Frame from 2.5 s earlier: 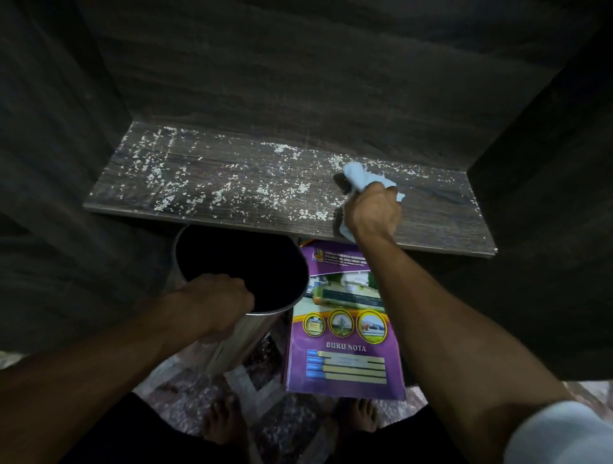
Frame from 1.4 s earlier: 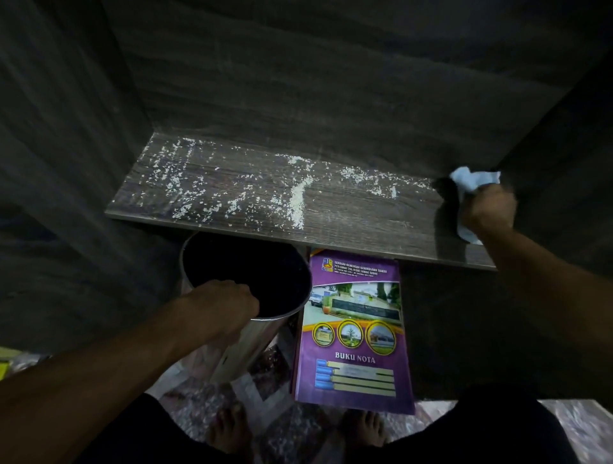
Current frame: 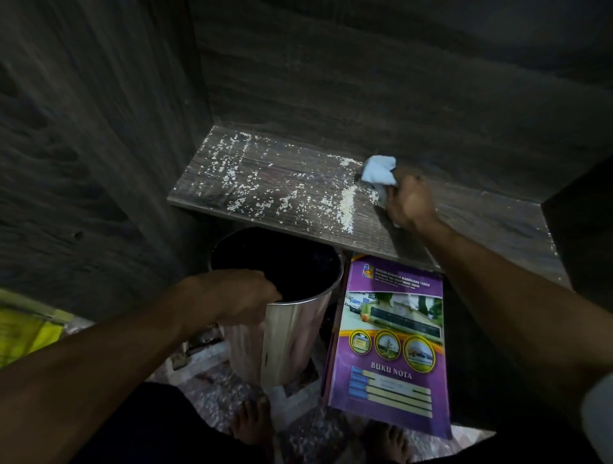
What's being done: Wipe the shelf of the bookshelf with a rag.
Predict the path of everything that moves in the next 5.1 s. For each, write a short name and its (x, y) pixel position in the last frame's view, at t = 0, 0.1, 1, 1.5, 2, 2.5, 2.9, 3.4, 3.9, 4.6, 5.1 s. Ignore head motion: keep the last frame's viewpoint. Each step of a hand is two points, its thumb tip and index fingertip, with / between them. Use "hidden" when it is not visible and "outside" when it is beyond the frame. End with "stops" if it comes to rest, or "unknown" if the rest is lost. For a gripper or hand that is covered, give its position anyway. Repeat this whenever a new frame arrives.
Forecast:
light blue rag: (379, 172) (370, 172) (379, 176) (360, 177) (369, 178) (373, 172) (326, 184) (330, 188) (345, 182) (376, 162) (281, 153)
wood-pattern waste bin with metal rim: (278, 299) (278, 302) (271, 331) (280, 296) (280, 301) (285, 288) (285, 296) (279, 296) (285, 300) (277, 295) (259, 284)
scattered white crumbs: (297, 191) (297, 191) (297, 191) (303, 194) (302, 192) (302, 192) (284, 194) (275, 191) (270, 191) (270, 191) (244, 184)
left hand: (261, 313)/(272, 305) (266, 321)/(274, 307) (277, 334)/(277, 318) (277, 306)/(280, 298) (268, 311)/(282, 300) (277, 299)/(298, 296) (275, 310)/(289, 303) (270, 308)/(282, 301) (277, 316)/(288, 305) (269, 307)/(287, 296) (251, 296)/(268, 286)
right hand: (383, 181)/(385, 179) (373, 183)/(374, 180) (383, 187)/(386, 185) (364, 188)/(368, 189) (372, 188)/(377, 188) (376, 180)/(381, 180) (342, 191)/(332, 190) (343, 208)/(332, 206) (350, 195)/(347, 196) (382, 179)/(388, 166) (293, 164)/(287, 153)

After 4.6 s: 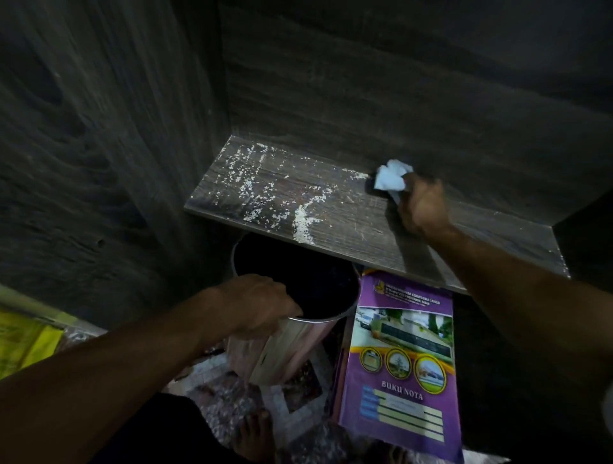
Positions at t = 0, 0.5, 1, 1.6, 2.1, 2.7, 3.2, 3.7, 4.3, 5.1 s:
light blue rag: (392, 178) (297, 165) (252, 232) (282, 153) (225, 163) (210, 205) (226, 233) (352, 172) (540, 226) (468, 198)
wood-pattern waste bin with metal rim: (291, 308) (273, 296) (270, 303) (258, 292) (250, 287) (247, 288) (246, 291) (266, 302) (294, 307) (303, 304)
scattered white crumbs: (284, 199) (262, 196) (240, 178) (242, 173) (242, 191) (224, 226) hidden hidden hidden hidden
left hand: (284, 320)/(301, 310) (265, 309)/(281, 298) (264, 312)/(283, 299) (248, 307)/(260, 300) (242, 298)/(258, 292) (242, 299)/(261, 288) (238, 305)/(253, 295) (259, 315)/(273, 306) (283, 317)/(292, 311) (298, 313)/(304, 306)
right hand: (397, 195)/(403, 183) (309, 177)/(303, 166) (271, 237)/(256, 230) (293, 163)/(286, 148) (236, 162)/(223, 157) (222, 195)/(205, 201) (234, 220)/(221, 230) (357, 159)/(352, 162) (513, 237)/(534, 232) (462, 208)/(462, 203)

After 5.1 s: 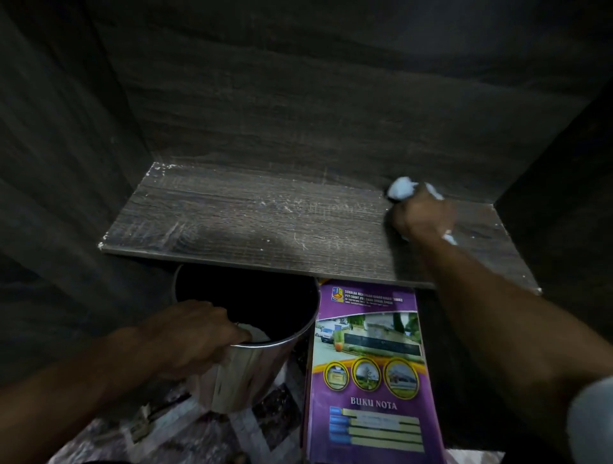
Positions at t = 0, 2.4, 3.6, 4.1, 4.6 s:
light blue rag: (406, 189) (202, 212) (172, 162) (150, 179) (133, 212)
wood-pattern waste bin with metal rim: (244, 332) (191, 341) (178, 332) (176, 325) (172, 325)
left hand: (238, 343)/(247, 333) (180, 366)/(199, 347) (169, 354)/(183, 341) (164, 348)/(177, 337) (162, 346)/(177, 333)
right hand: (401, 200)/(403, 195) (212, 223)/(207, 214) (184, 167)/(173, 149) (160, 174)/(134, 173) (142, 211)/(121, 205)

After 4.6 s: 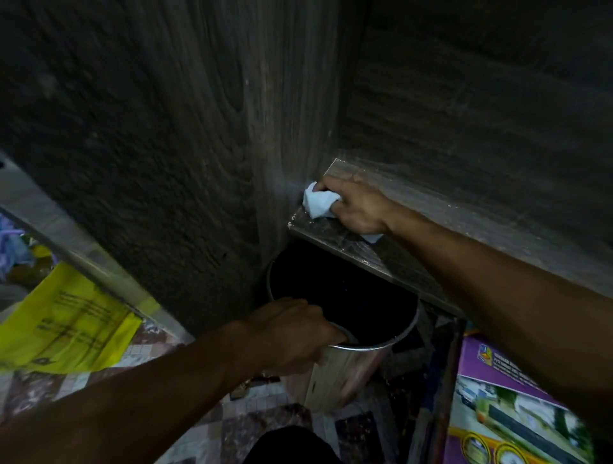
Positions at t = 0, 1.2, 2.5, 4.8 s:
light blue rag: (322, 202) (313, 223) (419, 212) (439, 223)
wood-pattern waste bin with metal rim: (339, 325) (342, 324) (363, 347) (388, 364)
left hand: (329, 343)/(339, 334) (332, 340)/(347, 328) (355, 364)/(362, 355) (369, 383)/(370, 371)
right hand: (331, 204)/(312, 193) (329, 220)/(297, 221) (437, 214)/(416, 199) (448, 252)/(445, 221)

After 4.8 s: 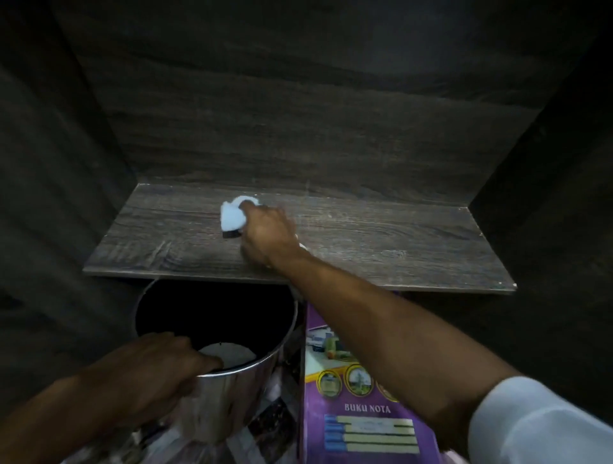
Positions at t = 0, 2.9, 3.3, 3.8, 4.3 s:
light blue rag: (235, 214) (392, 226) (231, 251) (453, 208) (430, 201)
wood-pattern waste bin with metal rim: (216, 356) (237, 365) (235, 367) (233, 363) (230, 365)
left hand: (191, 383)/(206, 370) (218, 383)/(234, 372) (231, 379)/(246, 364) (228, 386)/(247, 363) (207, 401)/(219, 400)
right hand: (249, 236)/(243, 210) (389, 247)/(393, 230) (249, 276)/(241, 253) (445, 220)/(454, 211) (418, 204)/(435, 204)

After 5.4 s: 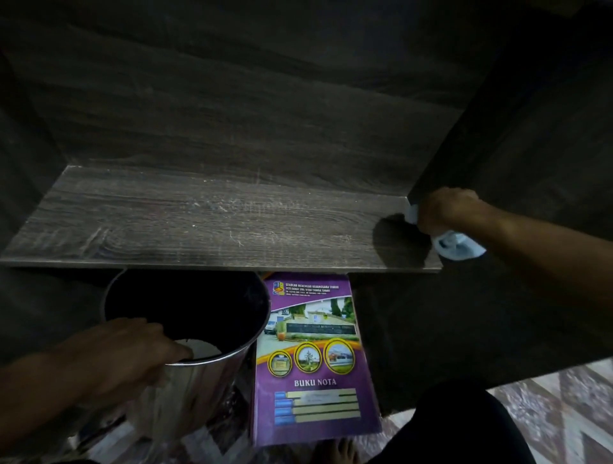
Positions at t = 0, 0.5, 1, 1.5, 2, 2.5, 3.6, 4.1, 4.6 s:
light blue rag: hidden (399, 215) (364, 198) (276, 194) (326, 191) (221, 184) (93, 175) (59, 193) (48, 203)
wood-pattern waste bin with metal rim: (185, 348) (188, 347) (186, 342) (178, 351) (176, 340) (161, 331) (125, 331) (114, 331) (98, 332)
left hand: (192, 369)/(211, 347) (186, 366)/(198, 349) (160, 377)/(166, 379) (175, 365)/(194, 348) (170, 348)/(185, 338) (155, 341)/(168, 332) (111, 347)/(140, 329) (95, 346)/(121, 331) (81, 351)/(109, 332)

